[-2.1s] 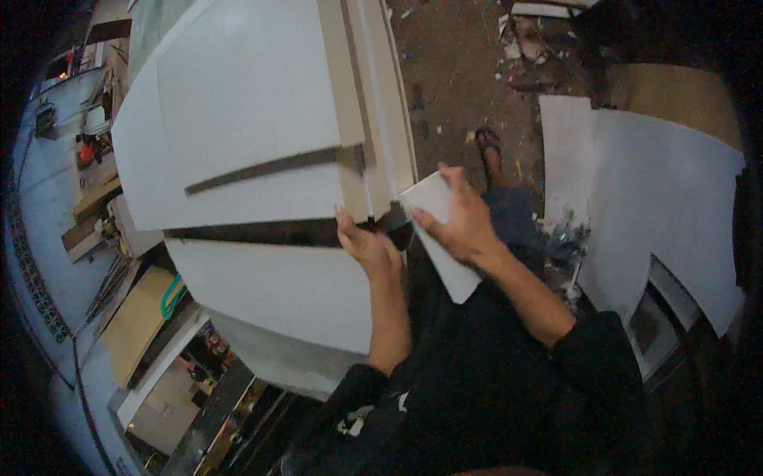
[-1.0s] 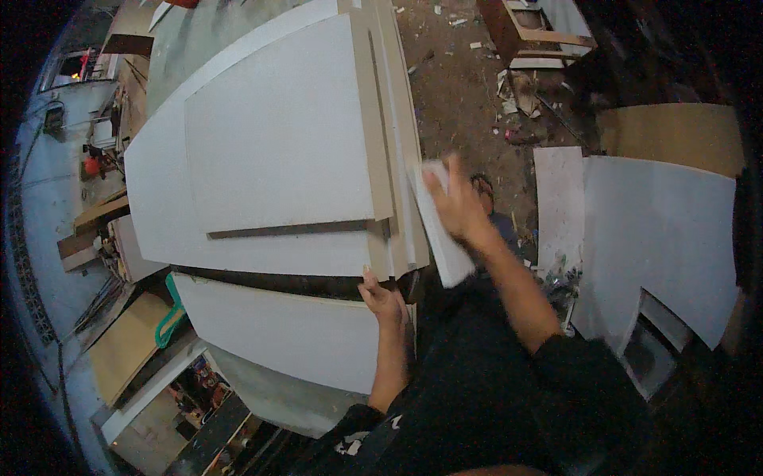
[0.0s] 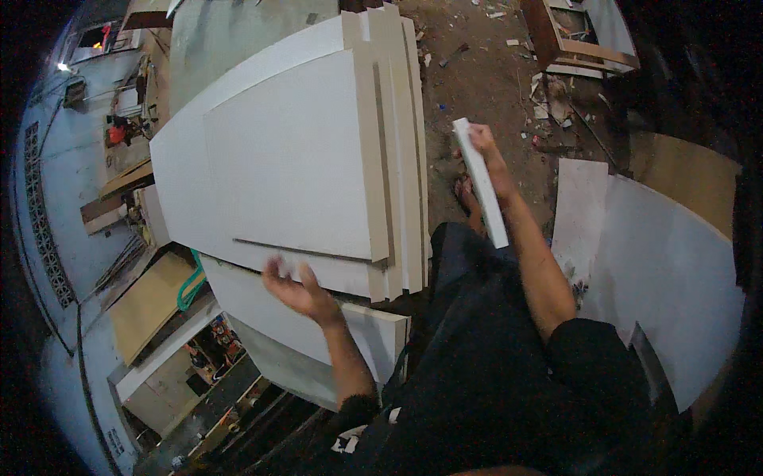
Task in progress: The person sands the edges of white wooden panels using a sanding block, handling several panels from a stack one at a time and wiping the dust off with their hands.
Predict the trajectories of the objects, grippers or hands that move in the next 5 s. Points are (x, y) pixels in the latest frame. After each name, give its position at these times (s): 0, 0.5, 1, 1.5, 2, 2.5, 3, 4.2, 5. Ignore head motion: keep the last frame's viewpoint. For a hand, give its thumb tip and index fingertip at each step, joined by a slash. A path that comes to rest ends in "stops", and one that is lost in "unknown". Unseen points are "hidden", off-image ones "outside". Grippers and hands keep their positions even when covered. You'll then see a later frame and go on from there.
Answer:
white rectangular sanding block: (480, 182) (427, 147) (421, 198) (417, 122) (420, 109) (431, 159) (531, 119) (516, 130) (406, 49)
long white wooden panel: (197, 196) (193, 164) (191, 166) (184, 161) (185, 165) (179, 176) (169, 178) stops
left hand: (306, 258)/(274, 254) (354, 13)/(342, 31) (347, 21)/(336, 37) (356, 14)/(340, 31) (354, 18)/(344, 31) (356, 23)/(344, 29) outside (390, 164)/(324, 112) (319, 16)/(317, 13)
right hand: (468, 132)/(462, 128) (403, 119)/(437, 100) (399, 154)/(431, 123) (394, 76)/(424, 63) (415, 55)/(428, 73) (425, 85)/(435, 99) (575, 42)/(535, 53) (504, 166)/(511, 126) (414, 76)/(404, 48)

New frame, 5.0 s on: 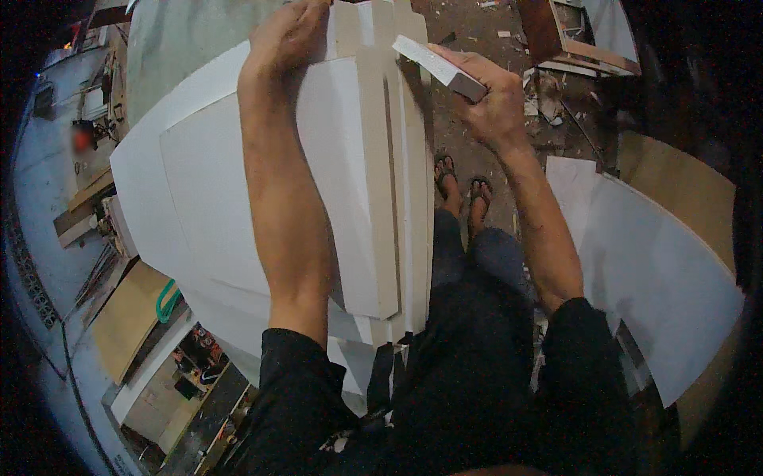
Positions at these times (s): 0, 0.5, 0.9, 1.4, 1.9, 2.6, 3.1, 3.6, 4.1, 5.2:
white rectangular sanding block: (441, 69) (435, 124) (436, 137) (442, 135) (440, 249) (437, 261) (464, 335) (582, 287) outside outside
small white wooden panel: (238, 196) (238, 196) (238, 196) (238, 196) (238, 196) (238, 196) (238, 196) (238, 196) (238, 196) (239, 222)
long white wooden panel: (143, 190) (143, 190) (143, 190) (143, 190) (143, 190) (143, 190) (143, 190) (143, 190) (136, 224) (186, 276)
left hand: (326, 12)/(320, 6) (316, 9)/(309, 22) (312, 7)/(312, 21) (318, 15)/(317, 28) (320, 14)/(308, 2) (221, 165)/(192, 167) (267, 198)/(200, 166) (298, 237)/(294, 205) (352, 330)/(348, 315) (356, 357)/(352, 343)
right hand: (448, 103)/(439, 68) (450, 140)/(438, 105) (438, 142)/(441, 112) (440, 144)/(445, 113) (443, 258)/(446, 230) (444, 267)/(441, 245) (465, 340)/(470, 328) (574, 291)/(584, 278) outside outside

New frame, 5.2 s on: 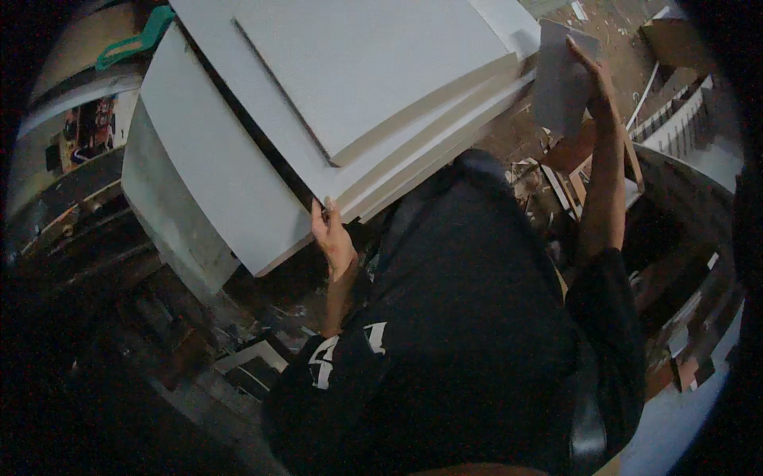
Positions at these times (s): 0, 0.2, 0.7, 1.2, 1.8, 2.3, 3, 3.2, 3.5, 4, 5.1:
white rectangular sanding block: (563, 79) (566, 86) (553, 80) (537, 70) (547, 76) (579, 120) (510, 131) (563, 91) (510, 131) (476, 156) (438, 188)
small white wooden panel: (370, 62) (374, 63) (375, 42) (372, 46) (372, 45) (392, 29) stops
long white wooden panel: (227, 36) (222, 20) outside outside outside outside stops
left hand: (329, 200)/(323, 190) (332, 201)/(329, 192) (336, 190)/(320, 187) (343, 202)/(337, 196) (344, 200)/(337, 194) (334, 200)/(321, 205) (548, 41)/(524, 31) (548, 42)/(522, 31) (541, 40)/(518, 30) (542, 40)/(525, 31) unknown
right hand: (571, 46)/(565, 52) (577, 50)/(568, 57) (564, 52)/(556, 55) (541, 34)/(544, 39) (557, 42)/(554, 45) (584, 107)/(586, 107) (508, 134)/(525, 130) (552, 99)/(568, 99) (514, 134)/(527, 128) (482, 162)/(497, 152) (421, 196)/(439, 202)

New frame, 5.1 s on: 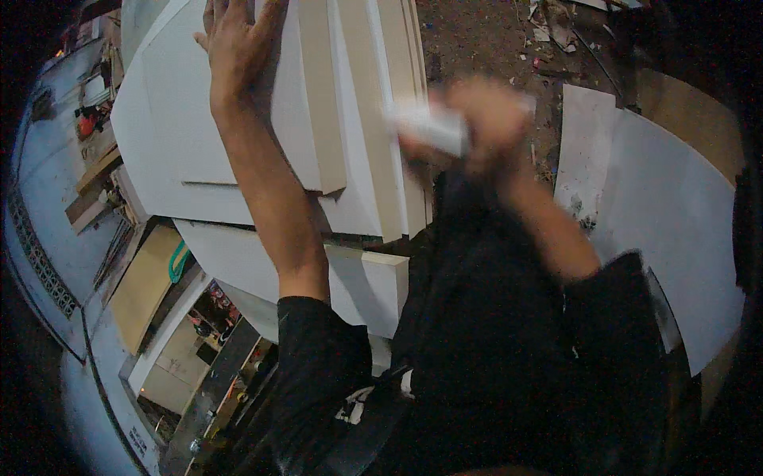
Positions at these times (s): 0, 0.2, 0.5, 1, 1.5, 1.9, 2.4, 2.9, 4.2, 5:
white rectangular sanding block: (429, 129) (432, 164) (445, 220) (436, 229) (461, 162) (433, 230) (428, 136) (426, 165) (418, 193) (415, 64)
right hand: (422, 160)/(451, 143) (413, 191)/(444, 163) (416, 221)/(449, 196) (419, 240)/(445, 214) (453, 178)/(460, 151) (447, 226)/(434, 205) (447, 171)/(432, 141) (442, 186)/(438, 161) (435, 192)/(430, 173) (434, 105)/(433, 70)

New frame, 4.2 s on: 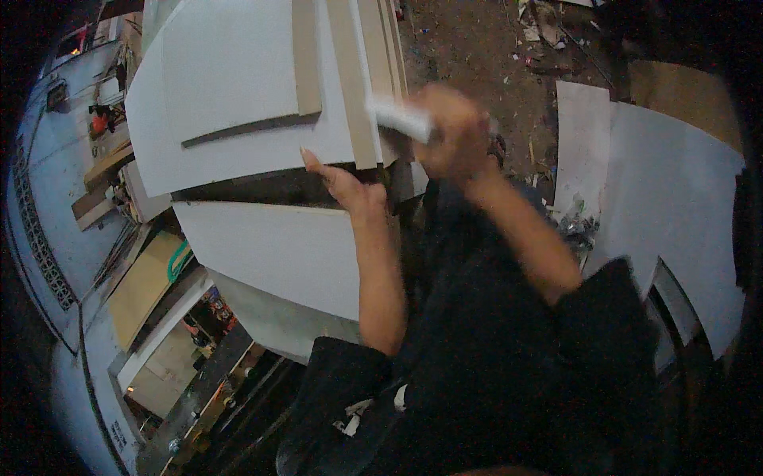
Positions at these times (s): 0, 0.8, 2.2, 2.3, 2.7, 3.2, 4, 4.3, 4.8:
white rectangular sanding block: (401, 118) (393, 6) (420, 137) (412, 117) (417, 137) (560, 55) outside outside outside
small white wooden panel: (238, 62) (238, 62) (238, 62) (238, 62) (238, 62) (238, 62) (248, 49) (235, 36) (255, 48)
long white wooden panel: (148, 113) (148, 113) (148, 113) (148, 113) (148, 113) (141, 114) (153, 128) stops
left hand: (306, 143)/(329, 124) (306, 141)/(330, 122) (320, 128)/(341, 114) (319, 130)/(341, 115) (319, 122)/(344, 109) (348, 117)/(327, 138) (340, 181)/(337, 182) (310, 182)/(303, 159) (338, 201)/(328, 194)
right hand: (419, 118)/(411, 94) (413, 40)/(409, 11) (430, 137)/(414, 111) (429, 115)/(413, 89) (425, 139)/(413, 113) (544, 26)/(552, 18) outside outside outside

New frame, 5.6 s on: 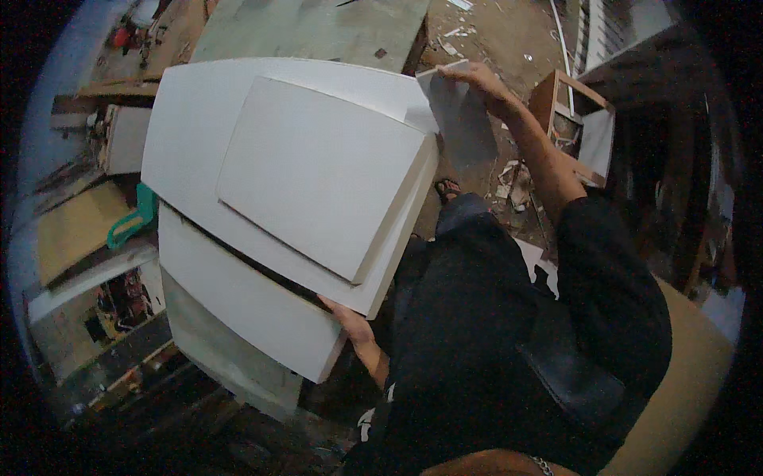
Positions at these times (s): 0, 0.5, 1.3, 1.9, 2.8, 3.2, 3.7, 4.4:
white rectangular sanding block: (458, 113) (490, 182) (454, 125) (429, 204) (478, 126) (502, 169) (481, 223) (484, 175)
small white wooden panel: (322, 173) (326, 177) (323, 160) (323, 160) (323, 160) (323, 160) (328, 155) (326, 163)
long white wooden panel: (197, 131) (199, 129) (199, 129) (199, 129) (199, 129) (199, 129) (215, 124) (247, 127)
left hand: (340, 298)/(324, 287) (418, 177)/(402, 132) (424, 102)/(415, 90) (425, 105)/(418, 93) (430, 101)/(419, 85) (438, 99)/(427, 84) (448, 116)/(445, 98) (425, 83)/(419, 68)
right hand: (446, 70)/(444, 79) (504, 154)/(506, 153) (446, 141)/(458, 129) (431, 200)/(439, 189) (472, 113)/(484, 108) (514, 165)/(515, 168) (500, 212)/(499, 212) (488, 158)/(493, 156)

